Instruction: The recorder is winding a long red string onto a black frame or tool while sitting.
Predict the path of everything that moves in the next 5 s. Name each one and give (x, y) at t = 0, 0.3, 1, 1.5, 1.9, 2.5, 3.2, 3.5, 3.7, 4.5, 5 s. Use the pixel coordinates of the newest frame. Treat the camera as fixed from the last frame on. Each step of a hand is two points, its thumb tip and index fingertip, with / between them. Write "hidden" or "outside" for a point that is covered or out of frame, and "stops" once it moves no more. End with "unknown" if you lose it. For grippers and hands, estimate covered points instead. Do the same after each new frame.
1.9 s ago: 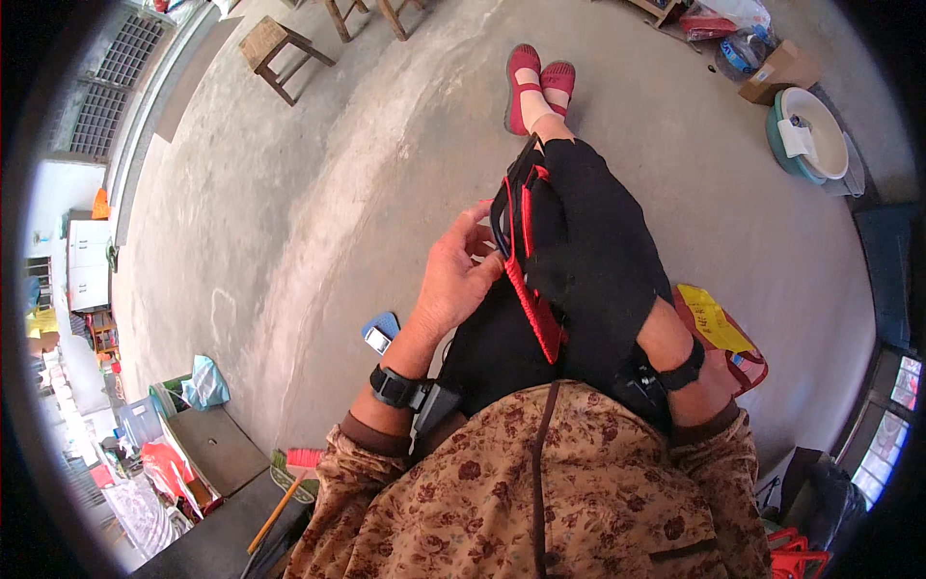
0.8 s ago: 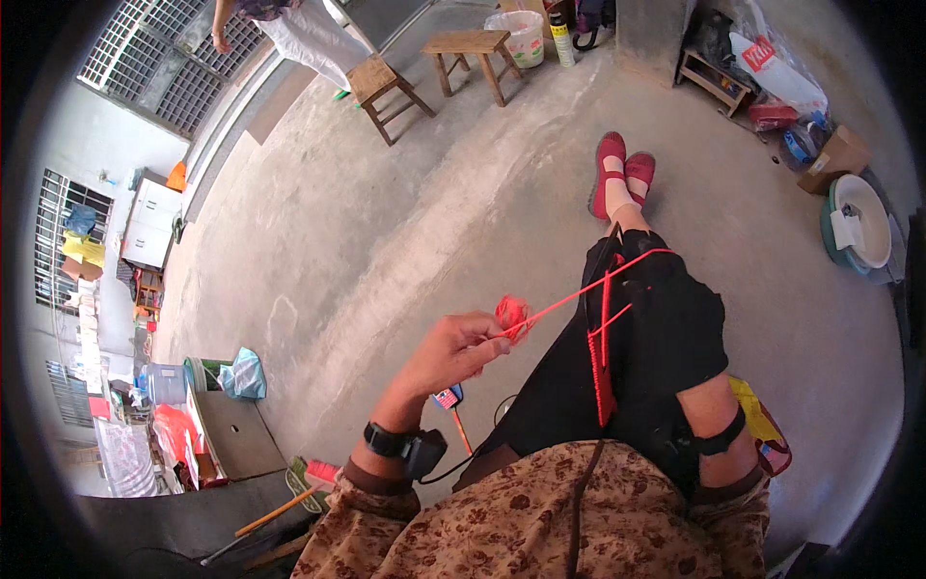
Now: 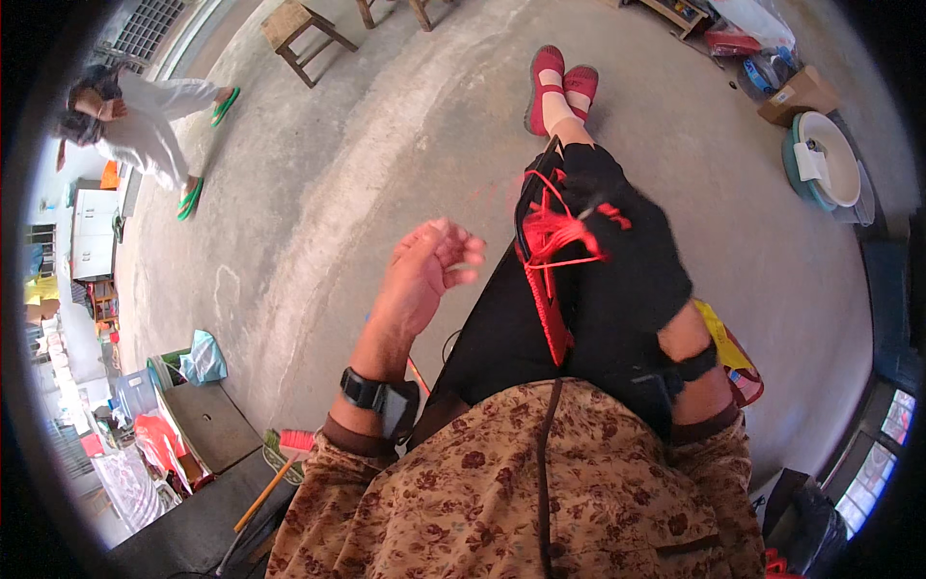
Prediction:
bundle of red string: (564, 229) (635, 435) (551, 314) (555, 253) (521, 260) (350, 295) (429, 233) (517, 238) (615, 229) (688, 261) (527, 263)
left hand: (441, 218)/(469, 239) (455, 234)/(505, 270) (429, 378)/(442, 391) (512, 252)/(522, 226) (489, 251)/(499, 246) (348, 260)/(367, 265) (423, 249)/(429, 220) (488, 247)/(488, 233) (486, 258)/(500, 257) (430, 313)/(449, 334) (511, 254)/(520, 239)
right hand: (577, 226)/(573, 194) (655, 378)/(623, 335) (528, 299)/(539, 271) (541, 248)/(547, 220) (547, 238)/(554, 213) (554, 329)/(562, 314) (592, 222)/(585, 202) (550, 250)/(549, 224) (592, 252)/(593, 231) (647, 227)/(635, 223) (539, 227)/(539, 201)

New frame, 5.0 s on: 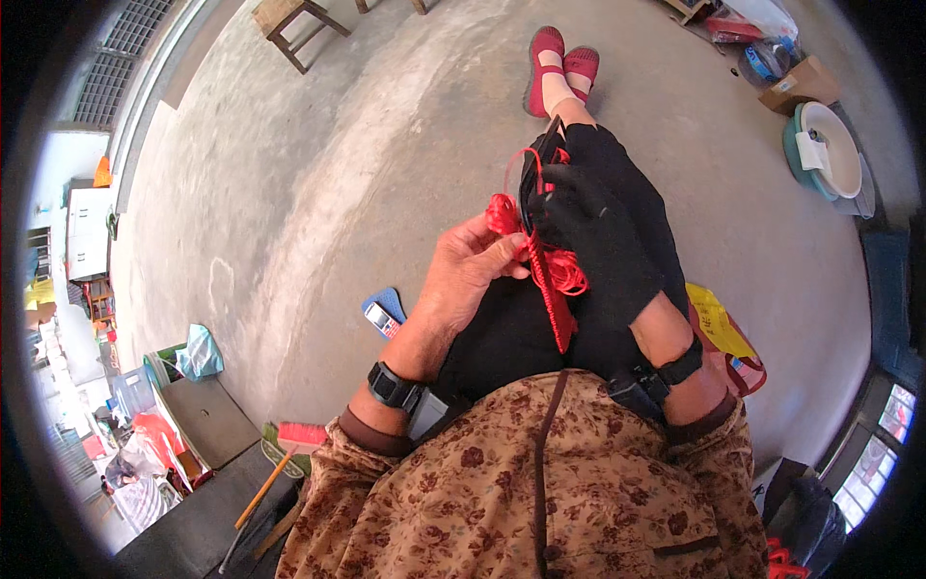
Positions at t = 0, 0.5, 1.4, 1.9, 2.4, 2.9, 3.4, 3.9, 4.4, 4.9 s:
black frame wrapped with red string: (543, 239) (542, 268) (545, 237) (541, 236) (541, 231) (545, 235) (525, 235) (520, 234) (510, 244) (500, 230)
bundle of red string: (532, 246) (268, 376) (478, 246) (505, 220) (669, 207) (569, 273) (558, 289) (545, 297) (556, 299) (554, 291)
left hand: (516, 237)/(525, 221) (178, 294)/(206, 337) (511, 250)/(499, 223) (492, 237)/(494, 218) (472, 220)/(523, 252) (391, 316)/(421, 311) (428, 299)/(439, 288) (489, 246)/(500, 235) (515, 271)/(511, 243) (530, 291)/(524, 286)
right hand: (546, 208)/(545, 182) (543, 211)/(550, 157) (675, 328)/(653, 312) (546, 232)/(543, 212) (630, 256)/(618, 226) (548, 274)/(555, 257) (532, 301)/(552, 264) (530, 317)/(548, 284) (539, 316)/(540, 274) (502, 288)/(497, 247)

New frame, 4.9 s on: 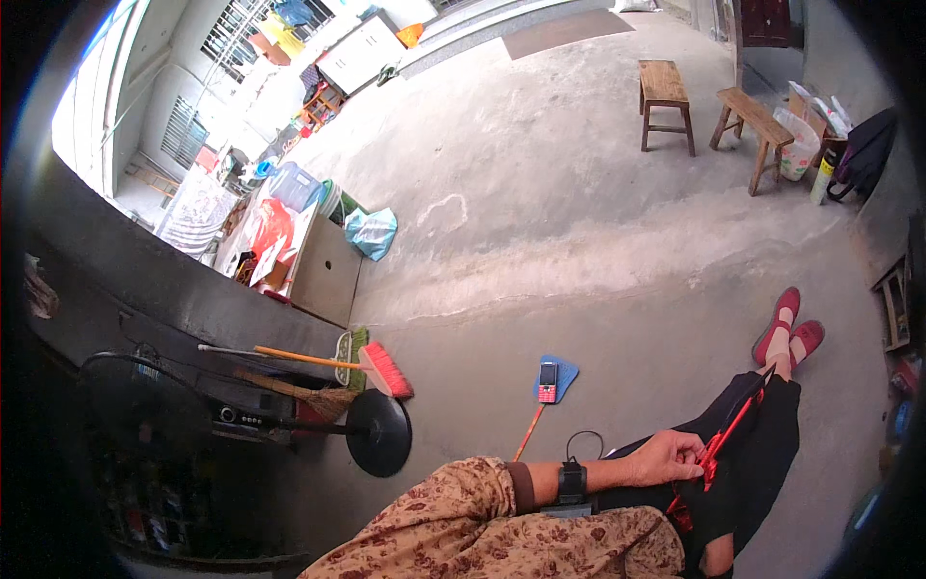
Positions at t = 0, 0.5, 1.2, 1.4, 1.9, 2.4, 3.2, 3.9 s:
black frame wrapped with red string: (726, 427) (730, 432) (734, 434) (733, 435) (733, 436) (735, 447) (739, 448) (761, 454)
bundle of red string: (702, 481) (702, 483) (700, 490) (701, 490) (701, 489) (749, 503) (734, 452) (692, 371)
left hand: (701, 471)/(698, 465) (703, 472)/(699, 465) (705, 475)/(701, 467) (705, 475)/(701, 467) (705, 474)/(700, 469) (660, 471)/(659, 470) (732, 434)/(737, 432) (712, 357)/(708, 358)
right hand: (682, 453)/(700, 428) (686, 462)/(707, 433) (691, 474)/(715, 441) (691, 480)/(716, 444) (701, 472)/(721, 445) (766, 479)/(779, 460) (755, 452)/(767, 432) (778, 488)/(782, 469)

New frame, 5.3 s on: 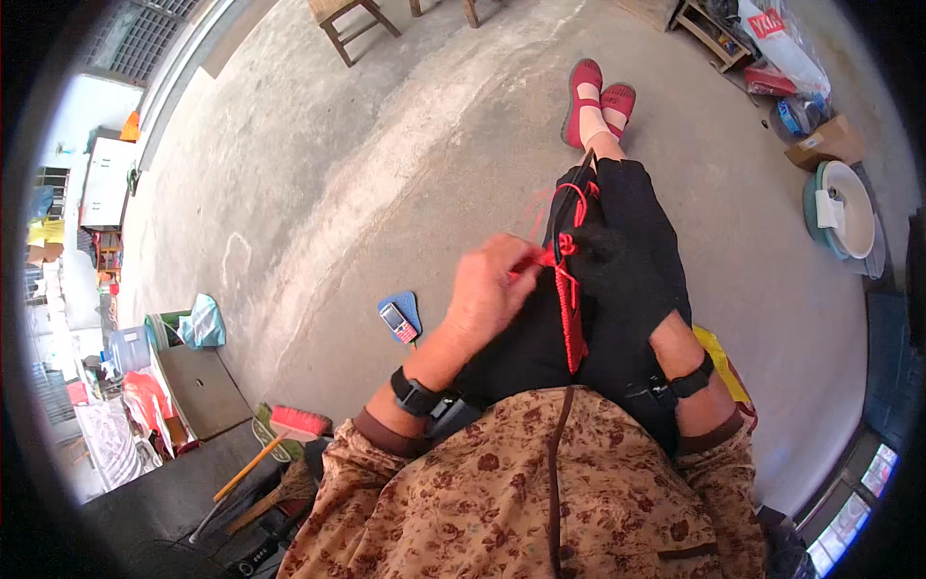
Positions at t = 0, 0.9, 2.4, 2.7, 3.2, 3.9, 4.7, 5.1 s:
black frame wrapped with red string: (569, 268) (565, 261) (571, 264) (574, 262) (567, 261) (570, 265) (563, 265) (713, 296)
bundle of red string: (550, 253) (566, 296) (507, 268) (529, 273) (535, 252) (674, 331) (559, 311) (798, 299)
left hand: (529, 267)/(533, 250) (456, 324)/(480, 327) (535, 288)/(515, 270) (559, 293)/(537, 277) (515, 258)/(522, 232) (482, 236)/(527, 249) (504, 297)/(517, 293) (434, 296)/(443, 295)
right hand: (577, 264)/(574, 248) (546, 302)/(562, 278) (606, 292)/(600, 299) (615, 326)/(610, 323) (572, 261)/(563, 241) (633, 288)/(620, 277) (546, 321)/(553, 295) (737, 309)/(743, 296)

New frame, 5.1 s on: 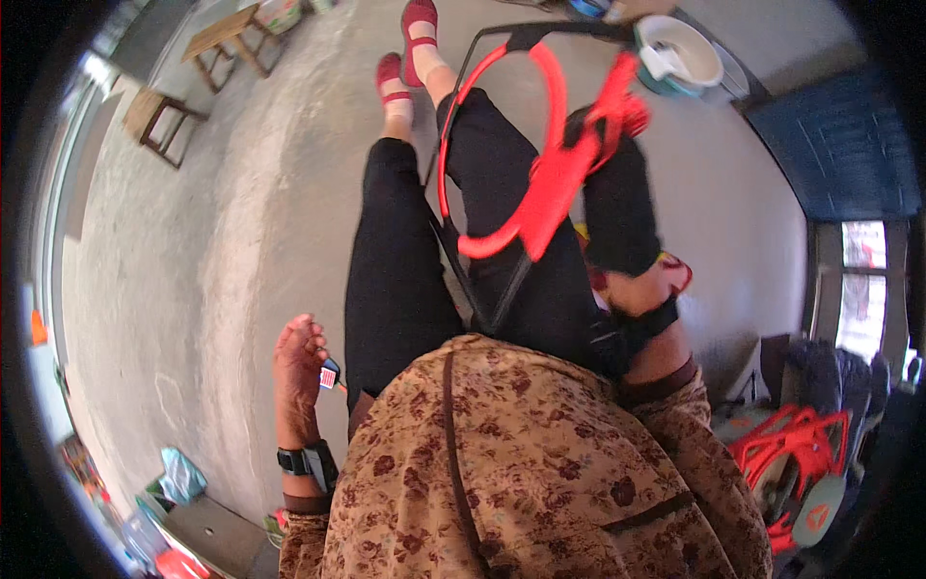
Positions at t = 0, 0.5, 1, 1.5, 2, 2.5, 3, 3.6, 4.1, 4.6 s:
black frame wrapped with red string: (518, 166) (750, 228) hidden hidden hidden hidden hidden hidden hidden hidden
bundle of red string: (619, 119) (818, 221) hidden hidden hidden hidden hidden hidden hidden hidden
left hand: (299, 321)/(309, 317) (320, 274)/(328, 273) (321, 376)/(329, 378) (364, 462)/(364, 460) (356, 505)/(353, 495) (397, 521)/(394, 505) (396, 520)/(395, 506) (397, 524)/(395, 507) (258, 499)/(260, 494) (230, 342)/(235, 338)
right hand: (557, 165)/(561, 153) (786, 228)/(786, 222) (608, 285)/(612, 280) (594, 129)/(584, 110) (298, 309)/(292, 303) (339, 283)/(336, 271) (344, 277)/(340, 263) (345, 277)/(342, 263) (311, 300)/(305, 287) (291, 459)/(279, 444)

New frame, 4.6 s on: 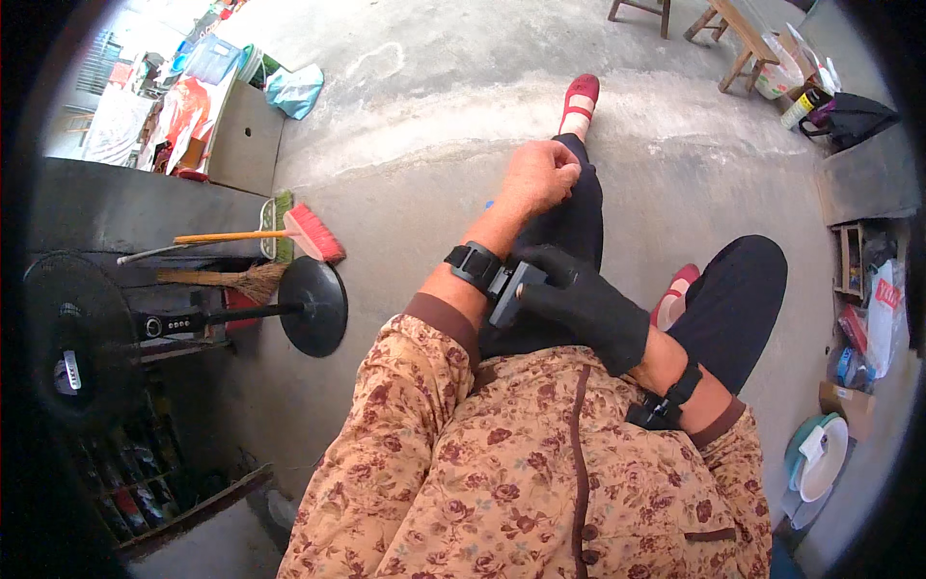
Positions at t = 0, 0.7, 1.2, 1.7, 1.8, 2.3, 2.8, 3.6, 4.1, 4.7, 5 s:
left hand: (572, 170)/(574, 172) (608, 146)/(613, 150) (620, 140)/(618, 143) (551, 119)/(557, 123) (556, 114)/(568, 118) (550, 88)/(569, 88) (543, 99)/(559, 99) (626, 207)/(626, 213) (605, 240)/(605, 238) (611, 233)/(605, 230) (640, 245)/(638, 249)
right hand: (520, 293)/(514, 265) (538, 290)/(520, 275) (526, 294)/(523, 292) (563, 322)/(558, 311) (557, 286)/(561, 267) (554, 283)/(550, 256) (539, 304)/(537, 278) (556, 328)/(549, 315) (579, 297)/(590, 258) (606, 280)/(620, 268) (574, 303)/(574, 294)

